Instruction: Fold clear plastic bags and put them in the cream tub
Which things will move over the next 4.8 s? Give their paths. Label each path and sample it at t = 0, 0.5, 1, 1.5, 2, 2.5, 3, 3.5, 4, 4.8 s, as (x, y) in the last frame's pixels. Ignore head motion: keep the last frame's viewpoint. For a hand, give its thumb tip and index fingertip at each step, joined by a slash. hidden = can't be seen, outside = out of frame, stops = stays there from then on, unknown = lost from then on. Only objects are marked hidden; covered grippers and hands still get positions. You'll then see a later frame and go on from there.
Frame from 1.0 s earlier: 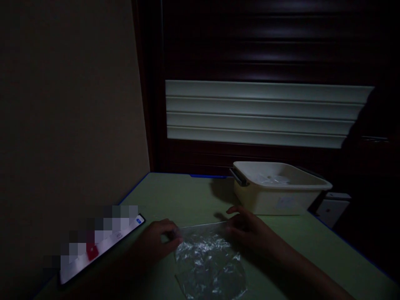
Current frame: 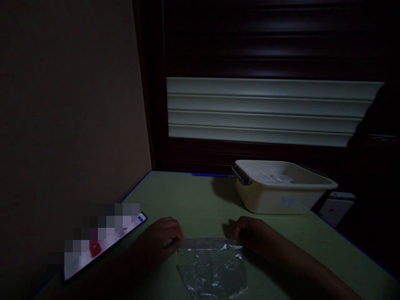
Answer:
clear plastic bag: (212, 267) (201, 266) (197, 265) (210, 270) (211, 268) (210, 260) (208, 263) (200, 263) (202, 263) (197, 257)
left hand: (178, 241)/(180, 249) (183, 243)/(182, 252) (187, 256)/(190, 260) (172, 256)/(188, 260) (177, 250)/(187, 259) (181, 251)/(185, 242) (180, 251)/(183, 249) (179, 254)/(180, 264) (179, 255)/(186, 262) outside/(187, 284)
right hand: (237, 239)/(235, 243) (200, 299)/(192, 252) outside/(188, 250) outside/(223, 256) (232, 245)/(231, 249) (231, 238)/(234, 246) (235, 259)/(224, 249) (224, 285)/(208, 254) (204, 296)/(188, 269) outside/(196, 261)

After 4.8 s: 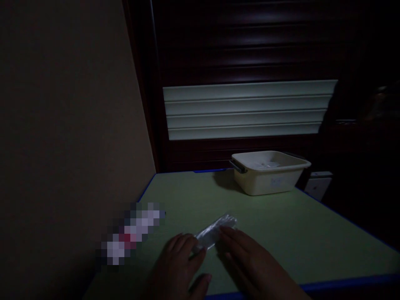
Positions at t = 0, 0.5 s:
clear plastic bag: (214, 232) (217, 225)
right hand: (227, 257)/(213, 236) (204, 277)/(197, 239)

